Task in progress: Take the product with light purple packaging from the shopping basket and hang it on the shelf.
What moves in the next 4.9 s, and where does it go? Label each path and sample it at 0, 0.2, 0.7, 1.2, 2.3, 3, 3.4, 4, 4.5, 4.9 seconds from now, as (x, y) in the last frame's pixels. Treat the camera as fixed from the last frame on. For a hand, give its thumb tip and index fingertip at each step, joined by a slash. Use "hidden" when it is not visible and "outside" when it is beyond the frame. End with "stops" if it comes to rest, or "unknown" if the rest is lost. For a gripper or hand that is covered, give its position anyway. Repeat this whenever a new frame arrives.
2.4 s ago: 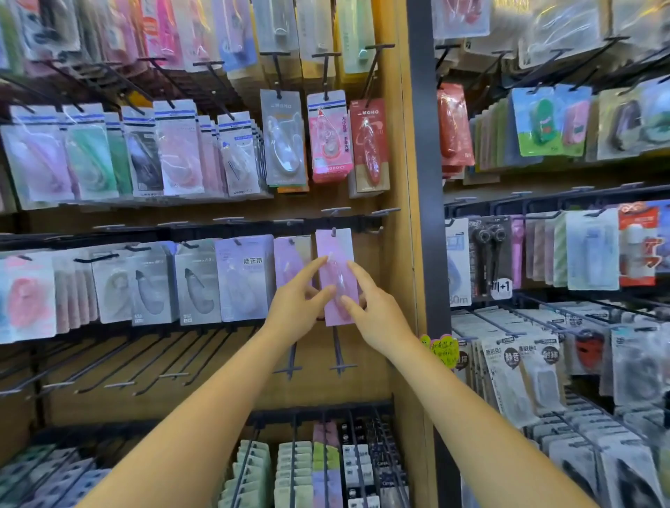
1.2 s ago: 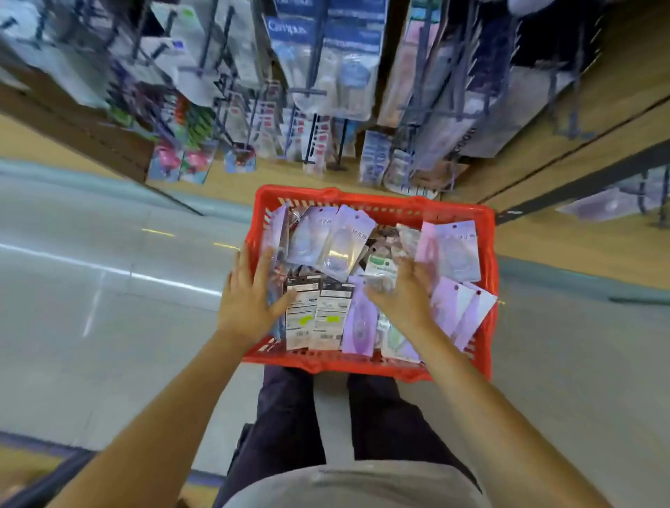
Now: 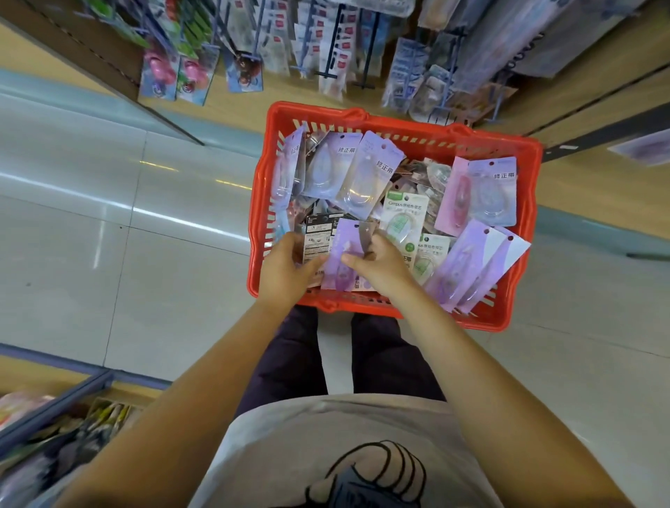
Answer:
narrow purple correction tape pack: (497, 272) (497, 272) (497, 272) (497, 272) (490, 263) (490, 281) (564, 241) hidden hidden hidden
narrow purple correction tape pack: (463, 263) (463, 263) (463, 263) (463, 263) (461, 265) (498, 243) (564, 186) hidden hidden hidden
narrow purple correction tape pack: (343, 255) (341, 255) (367, 243) (435, 252) (416, 263) (428, 251) (491, 196) hidden hidden hidden
narrow purple correction tape pack: (327, 239) (315, 251) (332, 242) (489, 253) (535, 262) (544, 258) outside hidden hidden hidden
narrow purple correction tape pack: (312, 243) (308, 250) (324, 240) (389, 230) hidden hidden hidden hidden hidden hidden
left hand: (322, 256)/(310, 246) (310, 253)/(303, 252) (324, 230)/(334, 226) (434, 254)/(413, 215) (427, 270)/(430, 251) (446, 259)/(439, 244) (532, 221)/(519, 198) unknown
right hand: (341, 255)/(353, 242) (338, 254)/(348, 243) (358, 229)/(359, 236) (439, 236)/(426, 230) (456, 277)/(477, 277) (483, 277)/(489, 260) (566, 233)/(564, 176) unknown

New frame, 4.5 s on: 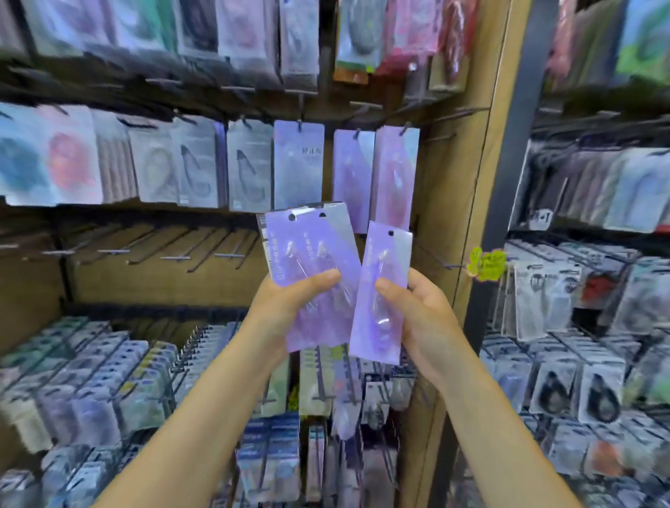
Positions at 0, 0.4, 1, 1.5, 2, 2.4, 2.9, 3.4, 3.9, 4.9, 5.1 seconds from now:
narrow purple correction tape pack: (381, 293) (398, 223) (357, 182) (353, 161) (353, 161) hidden hidden hidden hidden hidden hidden
narrow purple correction tape pack: (334, 268) (342, 202) (306, 181) (313, 183) (350, 170) (342, 169) (356, 136) stops
narrow purple correction tape pack: (294, 279) (296, 198) (256, 180) (272, 186) (256, 183) (263, 183) (284, 189) (309, 196) (299, 194) (333, 195) (320, 194)
narrow purple correction tape pack: hidden hidden hidden hidden (295, 174) (307, 181) (323, 187) (342, 190) (342, 207) (380, 180) (367, 181)
left hand: (338, 278)/(334, 259) (334, 203)/(324, 191) (303, 184)/(301, 180) (317, 194)/(319, 191) (301, 178)/(298, 179) (309, 181)/(305, 180) (318, 189)/(324, 183) (341, 191)/(348, 193) (329, 190)/(330, 183) (332, 168)/(342, 195) (322, 172)/(333, 197)
right hand: (375, 283)/(369, 272) (388, 211)/(397, 206) (354, 164)/(360, 157) (311, 209)/(320, 206) (358, 182)/(360, 184) (349, 185)/(355, 165) (330, 184)/(321, 195) (340, 189)/(339, 186) (355, 201)/(362, 180) (386, 180)/(383, 163) (375, 178)/(373, 161)

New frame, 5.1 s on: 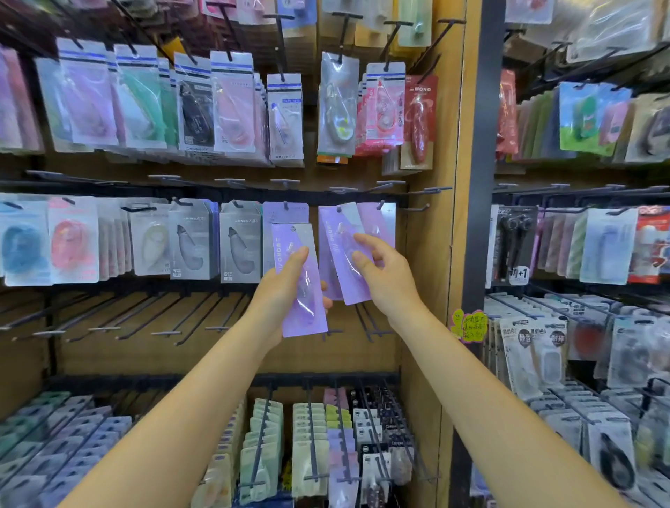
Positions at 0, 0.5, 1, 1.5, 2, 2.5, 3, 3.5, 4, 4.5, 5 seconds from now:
narrow purple correction tape pack: (299, 280) (289, 283) (309, 275) (335, 253) (329, 250) (325, 231) (325, 231) hidden hidden hidden hidden
narrow purple correction tape pack: (349, 253) (335, 254) (341, 234) (341, 234) hidden hidden hidden hidden hidden hidden hidden
narrow purple correction tape pack: hidden (271, 253) (287, 258) (296, 271) (297, 279) (318, 276) (338, 261) (336, 262) (339, 254) stops
left hand: (306, 248)/(318, 268) (301, 260)/(309, 263) (311, 254)/(320, 255) (300, 263)/(301, 253) (298, 271)/(299, 261) (309, 271)/(317, 265) (345, 270)/(339, 251) (341, 265)/(345, 268) (347, 251)/(331, 252) (337, 257)/(333, 258) (315, 254)/(305, 253)
right hand: (356, 250)/(353, 233) (339, 256)/(341, 237) (315, 280)/(326, 279) (347, 256)/(360, 232) (334, 257)/(343, 236) (325, 268)/(318, 270) (348, 262)/(338, 261) (337, 276)/(341, 265) (344, 256)/(343, 246) (341, 257)/(339, 247) (341, 265)/(349, 234)

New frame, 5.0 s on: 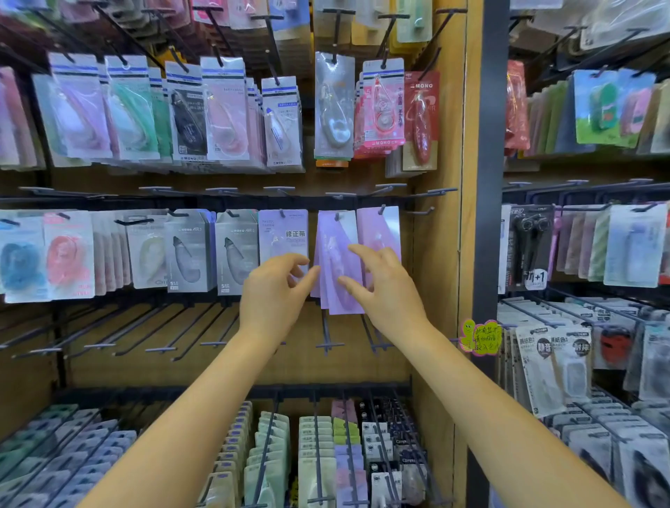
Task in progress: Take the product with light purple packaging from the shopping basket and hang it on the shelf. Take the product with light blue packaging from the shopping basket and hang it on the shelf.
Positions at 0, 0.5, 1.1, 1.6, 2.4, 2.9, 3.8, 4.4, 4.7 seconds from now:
left hand: (313, 264)/(303, 262) (299, 267)/(293, 234) (287, 472)/(277, 458) outside outside outside outside outside outside
right hand: (341, 275)/(349, 242) (326, 265)/(330, 225) (334, 457)/(335, 451) outside outside outside outside outside outside

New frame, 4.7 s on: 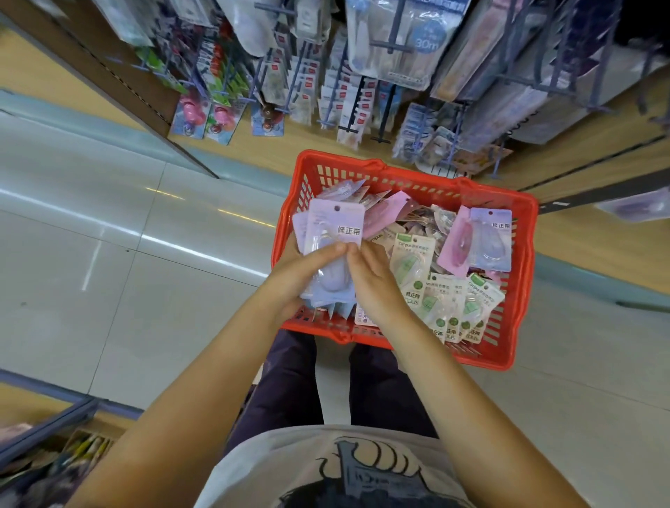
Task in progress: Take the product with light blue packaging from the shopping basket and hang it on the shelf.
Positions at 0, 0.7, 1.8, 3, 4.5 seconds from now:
light blue correction tape pack: (341, 282) (327, 275) (373, 251) hidden hidden
light blue correction tape pack: (314, 282) (305, 275) (361, 248) hidden hidden
wide lavender correction tape pack: (334, 247) (245, 276) (288, 247) hidden hidden
stack of wide lavender correction tape packs: (309, 241) (226, 276) (266, 248) hidden hidden
left hand: (349, 249)/(341, 228) (257, 267)/(258, 255) (300, 238)/(295, 219) unknown
right hand: (350, 241)/(336, 229) (305, 272)/(335, 253) (387, 235)/(390, 227) unknown

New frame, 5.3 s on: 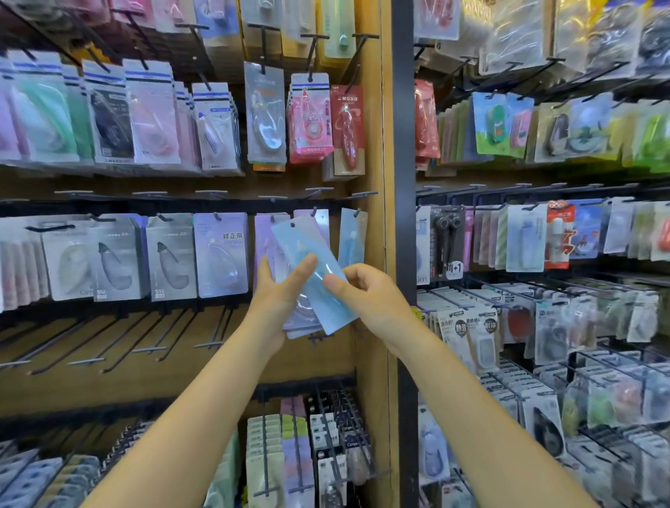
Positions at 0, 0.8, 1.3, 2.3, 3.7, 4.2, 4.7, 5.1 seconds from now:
light blue correction tape pack: (316, 274) (362, 254) (361, 255) (347, 250) stops
wide lavender correction tape pack: (299, 309) (298, 287) (306, 291) (299, 264) (179, 256) (108, 258) (108, 258) hidden
wide lavender correction tape pack: hidden hidden hidden (287, 303) (146, 319) (163, 302) (220, 255) (217, 253)
stack of wide lavender correction tape packs: (296, 328) (304, 337) (310, 342) (294, 336) (175, 333) (165, 358) (159, 315) (155, 310)
left hand: (322, 252)/(289, 245) (311, 263)/(287, 251) (320, 268)/(300, 254) (304, 266)/(306, 260) (141, 293)/(147, 290) (163, 276)/(168, 283) (151, 292)/(151, 287) (145, 288)/(144, 283)
right hand: (325, 272)/(331, 281) (364, 256)/(369, 258) (365, 256)/(369, 237) (313, 267)/(319, 281) (220, 261)/(227, 241) (153, 319)/(178, 318) (228, 263)/(231, 266) (224, 259)/(230, 236)

